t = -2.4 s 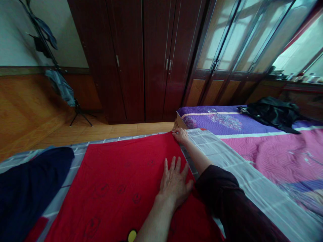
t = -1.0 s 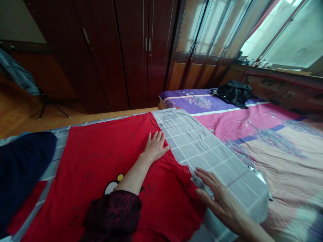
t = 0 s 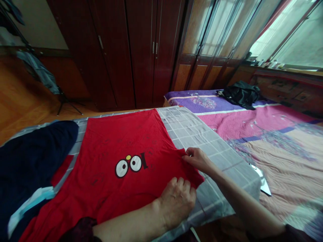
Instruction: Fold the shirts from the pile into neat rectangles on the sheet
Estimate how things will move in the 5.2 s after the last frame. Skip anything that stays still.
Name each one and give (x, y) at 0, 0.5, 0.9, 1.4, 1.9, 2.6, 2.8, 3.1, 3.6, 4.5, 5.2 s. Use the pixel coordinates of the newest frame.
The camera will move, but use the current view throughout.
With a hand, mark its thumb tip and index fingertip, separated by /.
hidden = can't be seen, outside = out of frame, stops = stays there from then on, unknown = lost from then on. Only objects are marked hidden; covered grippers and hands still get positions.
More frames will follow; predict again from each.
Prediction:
red T-shirt with cartoon eyes: (125, 163) (124, 163) (124, 164) (125, 165) (125, 164) (127, 163) (126, 165) (124, 165) (127, 158) (127, 153) (127, 153)
left hand: (189, 196)/(188, 197) (183, 196)/(187, 194) (152, 195)/(154, 181) (166, 196)/(167, 200) (171, 195)/(169, 198) (175, 192)/(176, 175) (178, 207)/(179, 183) (179, 217)/(173, 178) unknown
right hand: (183, 158)/(186, 160) (178, 149)/(175, 145) (173, 149)/(166, 143) (170, 147)/(170, 150) (168, 141)/(166, 141) (159, 155)/(160, 141) (155, 155)/(156, 140) (149, 158)/(149, 141) (137, 165)/(133, 150) outside outside

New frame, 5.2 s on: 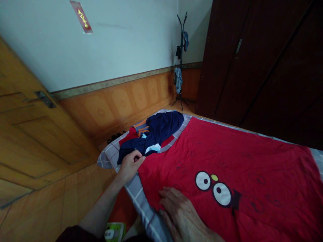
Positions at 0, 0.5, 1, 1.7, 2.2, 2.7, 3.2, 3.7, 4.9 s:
red T-shirt with cartoon eyes: (220, 176) (220, 177) (221, 179) (230, 183) (227, 181) (224, 178) (224, 178) (223, 177) (221, 179)
left hand: (144, 157)/(142, 161) (144, 161)/(142, 162) (143, 154)/(140, 158) (197, 158)/(197, 154) (178, 155)/(182, 154) (175, 152)/(175, 156) (177, 153)/(176, 154) (175, 152)/(174, 154) (160, 195)/(166, 193)
right hand: (163, 212)/(157, 206) (161, 221)/(155, 204) (165, 222)/(158, 206) (158, 229)/(158, 216) (176, 207)/(169, 197) (170, 205)/(172, 210) (180, 200)/(174, 190) (179, 195)/(176, 186) (185, 189)/(180, 185)

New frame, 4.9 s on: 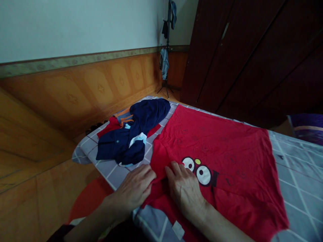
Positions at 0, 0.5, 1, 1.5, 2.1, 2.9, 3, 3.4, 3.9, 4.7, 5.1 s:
red T-shirt with cartoon eyes: (205, 163) (206, 164) (205, 164) (206, 164) (206, 167) (201, 169) (200, 168) (202, 169) (205, 176) stops
left hand: (148, 185)/(153, 182) (145, 188)/(151, 187) (169, 162)/(170, 148) (168, 141)/(166, 133) (173, 146)/(174, 136) (143, 196)/(157, 203) (143, 197)/(156, 203) (145, 197)/(151, 207) (152, 213)/(167, 203) (158, 198)/(174, 182) (131, 195)/(154, 203)
right hand: (172, 175)/(167, 172) (174, 176)/(171, 179) (173, 177)/(170, 177) (173, 178)/(170, 180) (181, 179)/(178, 181) outside outside outside outside outside/(242, 236) outside

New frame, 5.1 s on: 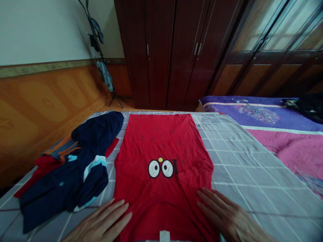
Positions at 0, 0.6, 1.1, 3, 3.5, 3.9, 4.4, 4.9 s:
red T-shirt with cartoon eyes: (161, 161) (161, 162) (161, 162) (163, 146) stops
left hand: (101, 231)/(130, 216) (108, 202)/(133, 197) (114, 193)/(133, 191) (137, 134)/(140, 134) (139, 131)/(138, 131) (138, 133)/(138, 131) (133, 134)/(132, 126) (148, 140)/(144, 131)
right hand: (226, 220)/(198, 204) (210, 199)/(193, 194) (210, 189)/(196, 185) (185, 127)/(191, 133) unknown

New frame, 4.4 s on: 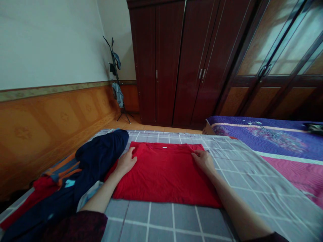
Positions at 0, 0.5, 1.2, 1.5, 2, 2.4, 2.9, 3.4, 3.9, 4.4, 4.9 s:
left hand: (136, 157)/(135, 147) (150, 166)/(147, 154) (158, 157)/(155, 148) (160, 158)/(160, 150) (162, 160)/(163, 151) unknown
right hand: (194, 153)/(192, 153) (176, 165)/(180, 154) stops

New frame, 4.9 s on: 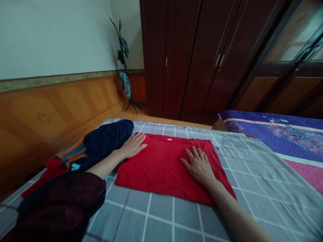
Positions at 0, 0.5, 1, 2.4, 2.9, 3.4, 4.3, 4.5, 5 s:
red T-shirt with cartoon eyes: (172, 165) (170, 164) (170, 165) (165, 161) stops
left hand: (146, 147)/(147, 138) (131, 154)/(132, 150) (125, 163)/(129, 155) (158, 179)/(161, 160) (158, 184)/(162, 162) (158, 186)/(162, 163) unknown
right hand: (182, 159)/(187, 149) (183, 159)/(186, 149) (182, 159)/(186, 149) (158, 175)/(162, 160) (199, 172)/(203, 160) (165, 179)/(172, 160) (172, 178)/(179, 161) (157, 179)/(162, 161) (167, 170)/(172, 155)

